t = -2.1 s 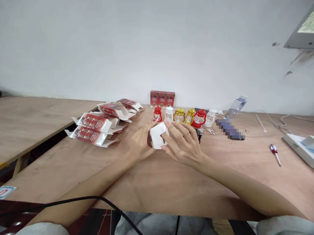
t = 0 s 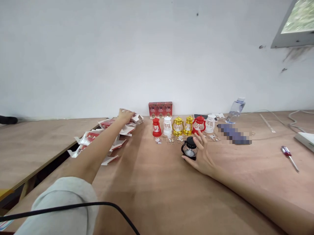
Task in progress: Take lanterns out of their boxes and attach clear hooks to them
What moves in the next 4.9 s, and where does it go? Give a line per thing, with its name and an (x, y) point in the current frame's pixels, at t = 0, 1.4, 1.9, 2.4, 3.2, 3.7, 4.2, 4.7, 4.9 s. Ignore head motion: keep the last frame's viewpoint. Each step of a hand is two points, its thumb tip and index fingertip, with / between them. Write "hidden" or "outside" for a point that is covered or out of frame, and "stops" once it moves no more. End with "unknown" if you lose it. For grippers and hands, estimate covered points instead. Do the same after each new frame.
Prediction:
black lantern: (190, 148) (164, 150) (166, 149) (163, 152) (150, 141) (150, 144) (155, 154) (154, 153) (154, 151)
thin wire lantern handle: hidden (171, 146) (182, 145) (177, 154) (156, 160) (156, 166) stops
small white battery cover: hidden hidden hidden hidden hidden (150, 147) (161, 157) (159, 155) (159, 153)
left hand: (131, 118)/(134, 116) (167, 161)/(159, 153) (166, 156)/(159, 150) (159, 147)/(159, 151) (141, 140)/(147, 146) (156, 145)/(150, 138) (162, 157)/(162, 149) (160, 154)/(160, 148) (158, 152)/(159, 146)
right hand: (185, 154)/(193, 138) (176, 153)/(176, 155) (185, 139)/(186, 145) (178, 145)/(178, 152) (156, 166)/(160, 165) (163, 164)/(163, 159) (163, 157)/(164, 156) (162, 154)/(162, 156) (163, 152)/(162, 154)

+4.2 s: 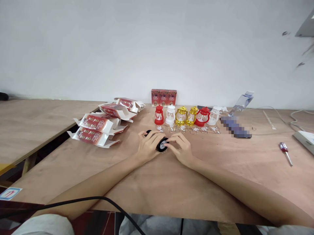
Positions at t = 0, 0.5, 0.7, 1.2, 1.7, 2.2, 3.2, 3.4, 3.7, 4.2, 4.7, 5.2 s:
black lantern: (158, 140) (156, 140) (156, 138) (152, 132) (156, 136) (156, 136) (156, 137) (156, 137) (156, 137) (156, 137) (152, 132) (157, 139)
left hand: (165, 144)/(165, 137) (162, 141)/(163, 135) (161, 139)/(162, 134) (155, 135)/(154, 129) (160, 138)/(158, 131) (157, 137)/(157, 131) (162, 140)/(159, 132) (161, 140)/(159, 132) (160, 141)/(159, 133) (161, 139)/(158, 132) (154, 134)/(153, 128) (162, 141)/(161, 134)
right hand: (167, 144)/(167, 143) (165, 141)/(165, 143) (166, 139)/(165, 142) (163, 144)/(163, 146) (160, 139)/(160, 139) (160, 140)/(161, 142) (159, 140)/(159, 137) (159, 140)/(158, 136) (160, 141)/(159, 139) (160, 140)/(160, 139) (160, 148)/(164, 148) (163, 141)/(163, 140)

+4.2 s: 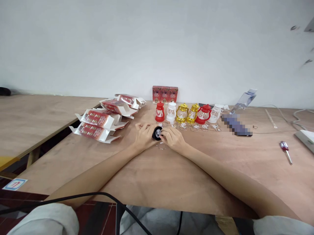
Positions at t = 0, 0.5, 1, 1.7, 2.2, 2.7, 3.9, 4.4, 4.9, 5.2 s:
black lantern: (156, 133) (152, 129) (157, 135) (157, 135) (158, 134) (158, 135) (158, 132) (155, 127) (157, 124) (163, 125)
left hand: (161, 135)/(158, 129) (154, 130)/(153, 125) (162, 137)/(161, 130) (162, 136)/(161, 130) (162, 136)/(159, 129) (160, 135)/(159, 130) (159, 135)/(159, 128) (158, 132)/(159, 120) (164, 124)/(163, 126) (169, 130)/(168, 133)
right hand: (160, 136)/(160, 136) (160, 144)/(164, 145) (163, 137)/(163, 136) (162, 135)/(163, 137) (162, 135)/(162, 136) (162, 136)/(162, 136) (166, 133)/(165, 134) (173, 155)/(171, 155) (163, 143)/(164, 143) (168, 147)/(166, 146)

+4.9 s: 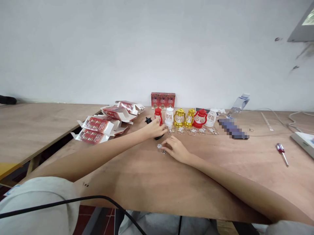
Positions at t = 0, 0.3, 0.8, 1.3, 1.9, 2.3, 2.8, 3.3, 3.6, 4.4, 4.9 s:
black lantern: (155, 129) (161, 130) (163, 132) (163, 133) (162, 129) stops
red printed lantern carton: (171, 101) (171, 101) (171, 101) (171, 101) (171, 101) (171, 101) (171, 101) (171, 101) (170, 100) (179, 80) (171, 147)
left hand: (162, 129)/(162, 131) (167, 134)/(167, 138) (170, 135)/(173, 137) (163, 129)/(166, 132) (175, 128)/(178, 124) (161, 161)/(160, 148) (159, 151)/(153, 143) (181, 180)/(189, 166) (181, 180)/(190, 165) (180, 175)/(188, 157) (164, 146)/(159, 136)
right hand: (162, 148)/(162, 148) (166, 152)/(164, 150) (167, 154)/(165, 155) (167, 154)/(166, 156) (168, 154)/(164, 154) (168, 161)/(169, 150) (165, 150)/(165, 144) (173, 93)/(170, 90) (172, 101)/(171, 92) (183, 85)/(188, 74) (188, 148)/(185, 139)

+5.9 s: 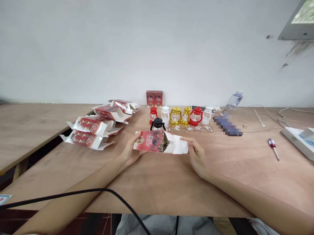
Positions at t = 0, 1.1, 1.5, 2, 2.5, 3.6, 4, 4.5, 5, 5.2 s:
red printed lantern carton: (152, 142) (167, 153) (164, 148) (152, 138) (135, 124) (155, 100) (151, 99) (150, 98) (152, 99) (152, 100)
bronze lantern: (166, 140) (188, 134) (195, 132) (180, 130) (172, 131) (169, 130) stops
left hand: (143, 132)/(147, 136) (159, 171)/(150, 149) (152, 166)/(139, 144) unknown
right hand: (188, 143)/(180, 138) (187, 142)/(183, 141) (199, 128)/(199, 127) (185, 119)/(187, 121) (176, 118)/(176, 117) (159, 112)/(171, 107) (161, 112)/(159, 106) (160, 112)/(156, 100) (166, 108)/(160, 98) (167, 110)/(159, 101)

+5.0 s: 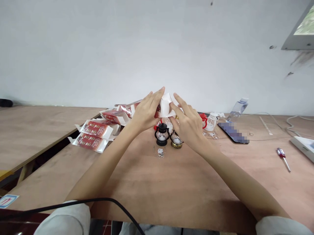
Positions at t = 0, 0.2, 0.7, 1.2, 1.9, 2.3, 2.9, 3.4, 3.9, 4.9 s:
red printed lantern carton: (162, 106) (163, 108) (161, 110) (161, 112) (163, 110) (160, 104) (168, 118) (171, 118) (165, 122) (165, 119)
left hand: (168, 114)/(168, 89) (169, 118)/(171, 92) (166, 120)/(171, 94) (161, 119)/(177, 92) (161, 120)/(166, 97) (146, 105)/(157, 95) (165, 119)/(170, 109) (164, 120)/(170, 110) (161, 128)/(171, 115) (160, 122)/(171, 117)
right hand: (173, 115)/(168, 105) (174, 116)/(166, 108) (174, 118)/(165, 110) (174, 126)/(173, 115) (180, 117)/(181, 118) (177, 118)/(177, 105) (171, 125)/(166, 116) (174, 124)/(170, 113) (184, 126)/(170, 121) (175, 124)/(168, 123)

